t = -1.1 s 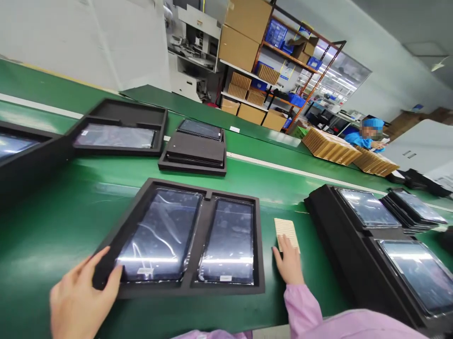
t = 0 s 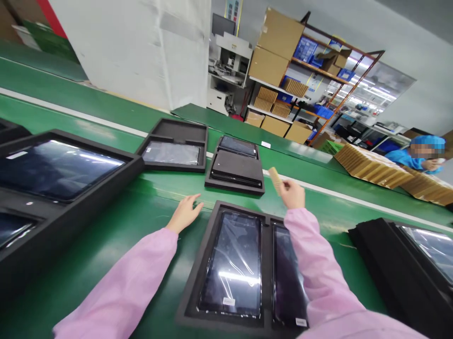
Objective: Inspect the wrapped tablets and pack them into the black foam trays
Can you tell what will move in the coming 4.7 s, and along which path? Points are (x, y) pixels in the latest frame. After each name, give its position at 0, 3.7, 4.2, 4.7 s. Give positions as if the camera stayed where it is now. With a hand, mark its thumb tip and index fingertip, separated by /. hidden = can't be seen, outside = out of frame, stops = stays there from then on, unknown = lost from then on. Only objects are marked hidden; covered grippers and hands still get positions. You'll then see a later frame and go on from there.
yellow sticker sheet: (276, 181) (235, 164) stops
left hand: (201, 203)/(200, 195) (192, 240)/(193, 227) (174, 297)/(175, 262) (182, 303)/(169, 264)
right hand: (281, 184)/(279, 184) (313, 223)/(314, 219) (302, 259)/(309, 247) (244, 223)/(245, 223)

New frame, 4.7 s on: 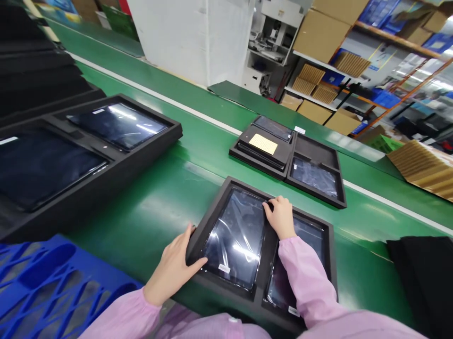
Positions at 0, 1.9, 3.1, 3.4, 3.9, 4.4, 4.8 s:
clear protective film: (237, 235) (216, 206) (236, 224) stops
clear protective film: (304, 259) (304, 259) (304, 259) (304, 259) (304, 259) (304, 259) (307, 248)
left hand: (200, 253)/(192, 220) (221, 212)/(213, 196) (271, 236)/(270, 227) (271, 238)/(273, 225) (258, 289)/(286, 285) (269, 284)/(266, 292) (273, 266)/(266, 271)
right hand: (263, 203)/(263, 204) (258, 190)/(262, 186) (317, 250)/(312, 247) (311, 259)/(310, 242) (320, 261)/(315, 244) (348, 296)/(335, 279) (356, 298)/(346, 280)

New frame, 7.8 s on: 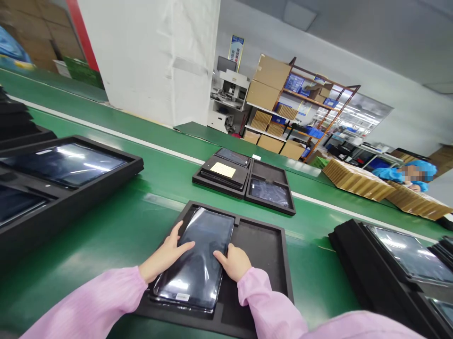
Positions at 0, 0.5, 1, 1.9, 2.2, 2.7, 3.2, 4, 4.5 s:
black tablet: hidden hidden (223, 219) (254, 238) (254, 238) (258, 237) (259, 240) (261, 252) (261, 251)
black tablet: (196, 258) (198, 258) (219, 241) (247, 235) (248, 234) (249, 234) (251, 237) (253, 247) (254, 247)
left hand: (189, 237)/(178, 223) (204, 230)/(201, 225) (202, 222)/(198, 225) (253, 186)/(251, 204) (253, 186)/(251, 203) (255, 186)/(252, 204) (257, 188)/(255, 205) (262, 196)/(259, 213) (261, 194)/(258, 210)
right hand: (214, 252)/(222, 255) (225, 232)/(225, 241) (233, 241)/(234, 236) (248, 276)/(250, 222) (258, 264)/(253, 223) (265, 260)/(254, 222) (261, 269)/(256, 226) (259, 288)/(259, 238) (265, 280)/(260, 234)

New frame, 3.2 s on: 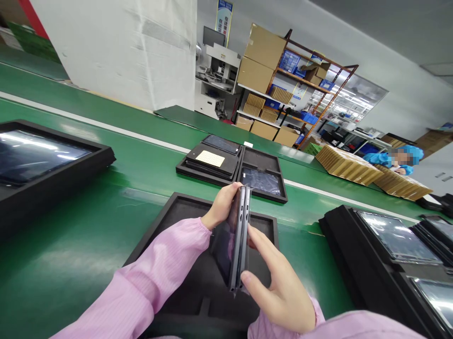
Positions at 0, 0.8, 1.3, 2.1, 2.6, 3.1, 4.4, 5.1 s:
black tablet: (243, 239) (244, 252) (244, 252) (245, 254) (249, 264) (249, 271) (246, 269) (240, 253)
black tablet: (230, 239) (231, 252) (231, 251) (232, 253) (234, 262) (234, 269) (231, 272) (229, 253)
left hand: (241, 179)/(241, 197) (246, 188)/(245, 207) (246, 186)/(244, 204) (246, 189)/(245, 204) (251, 198)/(251, 212) (251, 202)/(250, 218) (252, 208)/(249, 225) (243, 187)/(242, 205)
right hand: (245, 269)/(239, 224) (243, 288)/(243, 236) (250, 282)/(244, 232) (253, 278)/(246, 232) (243, 278)/(245, 226) (253, 267)/(248, 231) (243, 273)/(244, 237) (239, 280)/(238, 217)

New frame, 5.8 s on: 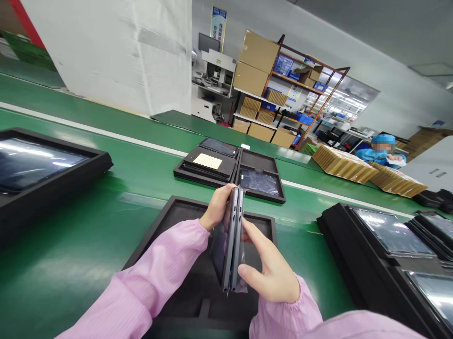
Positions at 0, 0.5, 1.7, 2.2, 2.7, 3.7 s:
right hand: (237, 266)/(240, 213) (227, 272)/(233, 212) (235, 279)/(236, 214) (232, 286)/(233, 215) (226, 287)/(224, 220) (228, 276)/(230, 220)

